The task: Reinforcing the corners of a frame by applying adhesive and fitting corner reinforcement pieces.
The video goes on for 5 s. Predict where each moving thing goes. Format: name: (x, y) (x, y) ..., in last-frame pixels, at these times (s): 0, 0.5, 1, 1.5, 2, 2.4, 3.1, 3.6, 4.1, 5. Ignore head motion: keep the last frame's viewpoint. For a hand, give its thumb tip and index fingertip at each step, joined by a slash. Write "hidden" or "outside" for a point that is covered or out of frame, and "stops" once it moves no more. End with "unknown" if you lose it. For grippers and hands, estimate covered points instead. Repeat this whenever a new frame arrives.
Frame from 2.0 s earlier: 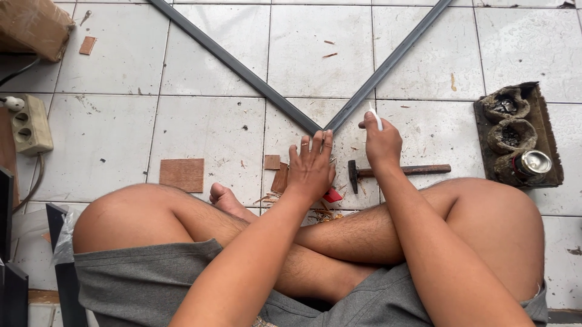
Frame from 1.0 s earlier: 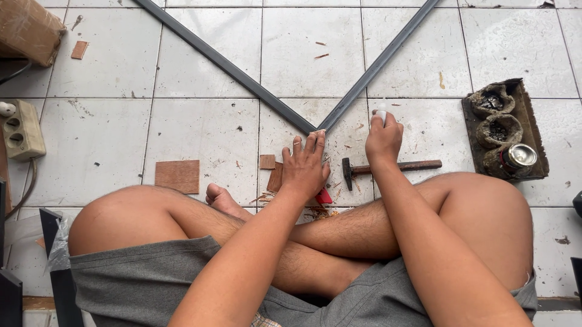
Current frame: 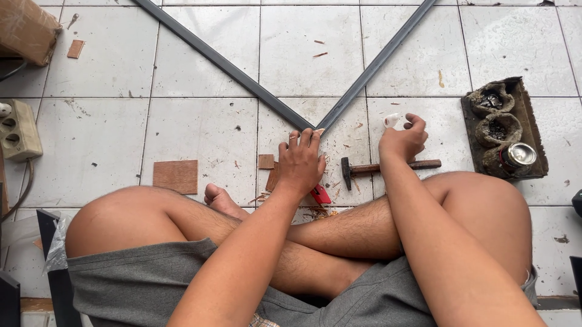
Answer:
dark gray rectangular frame: (298, 45) (298, 45) (298, 45) (298, 45) (300, 39) (299, 33) (264, 35) (241, 42) (228, 33) (222, 54)
red utility knife: (319, 193) (319, 193) (319, 193) (319, 193) (319, 193) (319, 193) (319, 193) (319, 193) (319, 193) (295, 180)
small triangular wood piece: (319, 133) (320, 133) (319, 132) (318, 131) (318, 131) (270, 139) (141, 162) (106, 158) (53, 66) (89, 66)
left hand: (320, 158)/(316, 134) (317, 156)/(313, 131) (312, 160)/(312, 134) (303, 144)/(303, 139) (321, 141)/(319, 110) (328, 149)/(328, 130) (297, 133)/(303, 155) (223, 128)/(235, 136) (264, 122)/(233, 122) (275, 151)/(278, 147)
right hand: (393, 133)/(407, 119) (335, 141)/(328, 131) (326, 155)/(321, 130) (333, 135)/(332, 142) (362, 115)/(342, 126) (332, 117)/(334, 120) (325, 107)/(311, 103) (430, 95)/(411, 96) (327, 138)/(321, 145) (303, 187)/(309, 172)

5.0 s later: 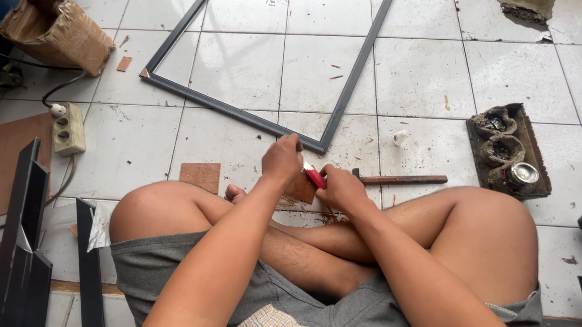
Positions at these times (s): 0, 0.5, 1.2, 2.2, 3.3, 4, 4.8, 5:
red utility knife: (316, 177) (351, 159) (328, 166) (323, 175) (320, 176) (316, 174) (335, 164) (340, 159)
small triangular wood piece: hidden hidden hidden (301, 164) (302, 164) (302, 163) (311, 166) (319, 169)
left hand: (296, 155)/(298, 152) (311, 171)/(311, 167) (304, 157)/(300, 157) (294, 160)/(301, 166) (293, 161)/(297, 168) (294, 160)/(297, 168) (306, 161)/(309, 162) (315, 163)/(317, 174)
right hand: (320, 189)/(325, 177) (346, 169)/(346, 167) (323, 173)/(327, 175) (324, 180)/(332, 185) (320, 181)/(331, 188) (315, 178)/(325, 185) (321, 170)/(330, 182) (326, 171)/(331, 172)

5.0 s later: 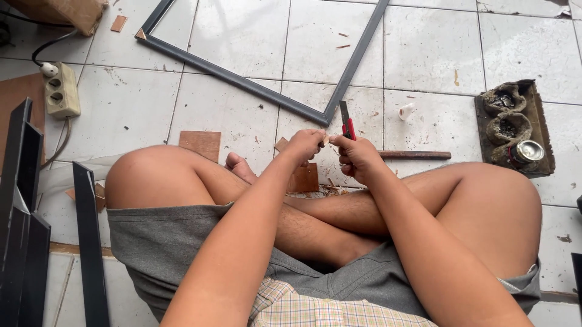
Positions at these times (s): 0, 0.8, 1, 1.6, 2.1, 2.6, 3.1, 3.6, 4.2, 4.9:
red utility knife: (348, 128) (327, 151) (325, 151) (322, 150) (321, 151) (319, 147) (318, 150) (316, 151) (334, 150) (334, 145)
small triangular wood piece: (326, 140) (303, 141) (304, 140) (303, 140) (304, 141) (305, 140) (304, 140) (305, 143) (322, 123) (324, 121)
left hand: (321, 134)/(323, 146) (296, 139)/(300, 147) (299, 139)/(301, 146) (299, 140)/(300, 146) (299, 141)/(300, 147) (299, 142)/(301, 148) (299, 141)/(299, 148) (300, 143)/(300, 148) (318, 124)/(315, 132) (318, 116)/(317, 122)
right hand: (333, 142)/(338, 143) (331, 159)/(334, 163) (329, 160)/(333, 162) (327, 160)/(332, 163) (327, 161)/(334, 164) (325, 158)/(332, 163) (324, 162)/(330, 167) (322, 160)/(331, 164) (334, 123)/(333, 125) (340, 131)/(341, 138)

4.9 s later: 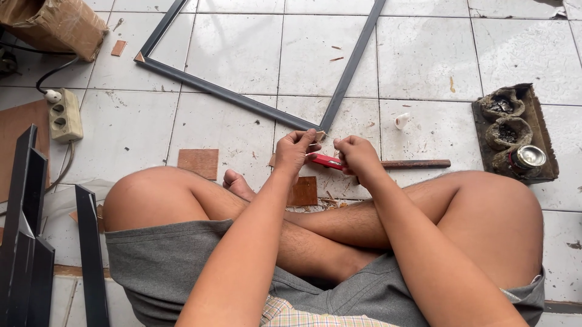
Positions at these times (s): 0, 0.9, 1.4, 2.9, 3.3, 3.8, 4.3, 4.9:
small white glue bottle: (402, 121) (402, 121) (402, 121) (405, 108) (342, 136) (339, 136) stops
red utility knife: (328, 162) (316, 153) (316, 168) stops
small triangular wood piece: (320, 135) (309, 131) (325, 129) (330, 129) (306, 123) stops
left hand: (314, 131)/(313, 137) (305, 126)/(301, 133) (317, 126)/(318, 132) (327, 148)/(328, 127) (325, 155)/(310, 128) (323, 157)/(314, 128) (321, 158)/(320, 130) (321, 157)/(309, 128)
right hand: (337, 144)/(338, 151) (316, 166)/(319, 154) (328, 130)/(328, 130) (395, 109)/(396, 109) (336, 142)/(342, 141) (333, 139)/(339, 140) (332, 140)/(339, 143) (333, 142)/(342, 146)

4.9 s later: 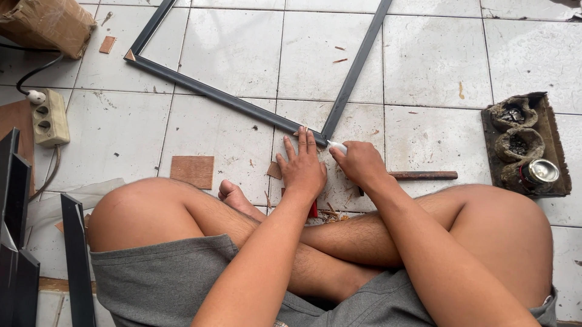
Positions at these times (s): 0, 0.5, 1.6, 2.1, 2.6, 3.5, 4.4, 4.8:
small white glue bottle: (338, 148) (340, 145) (328, 148) (328, 146) (355, 135) (356, 134) (373, 123) (392, 119)
small triangular wood piece: (304, 129) (304, 129) (299, 133) (300, 129) (321, 136) stops
left hand: (320, 165)/(308, 135) (322, 165)/(309, 134) (295, 142)/(292, 130) (295, 140)/(296, 133) (315, 140)/(317, 135) (313, 142)/(316, 137) (335, 168)/(324, 139) (335, 169)/(325, 139)
right hand: (334, 151)/(343, 155) (333, 148)/(343, 150) (324, 151)/(333, 155) (324, 149)/(333, 155) (349, 134)/(348, 149) (351, 132)/(349, 147) (370, 125)/(362, 134) (385, 124)/(385, 120)

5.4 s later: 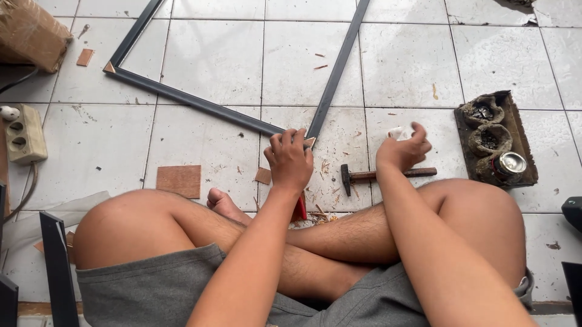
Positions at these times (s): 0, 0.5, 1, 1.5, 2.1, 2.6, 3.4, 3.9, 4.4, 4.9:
dark gray rectangular frame: (246, 55) (243, 59) (263, 55) (246, 66) (257, 67) (356, 52) (331, 66) (256, 46) (265, 46) (292, 36)
small triangular wood piece: (109, 67) (109, 67) (86, 58) (70, 90) (96, 75) (208, 1) outside hidden hidden hidden
small triangular wood piece: (310, 143) (310, 143) (316, 154) (322, 166) (314, 164) (286, 149) (133, 142) (19, 50) outside hidden
left hand: (307, 152)/(304, 133) (285, 149)/(293, 138) (294, 148)/(272, 156) (304, 161)/(288, 158) (310, 161)/(292, 158) (257, 124)/(275, 133) (179, 129)/(180, 131) (247, 113)/(231, 105) (259, 108)/(222, 95) (253, 161)/(253, 150)
right hand: (396, 141)/(411, 126) (323, 143)/(323, 145) (315, 142)/(316, 152) (330, 146)/(326, 173) (320, 133)/(324, 144) (369, 109)/(369, 101) (467, 127)/(454, 114) (372, 128)/(356, 130) (364, 149)/(360, 150) (304, 154)/(309, 145)

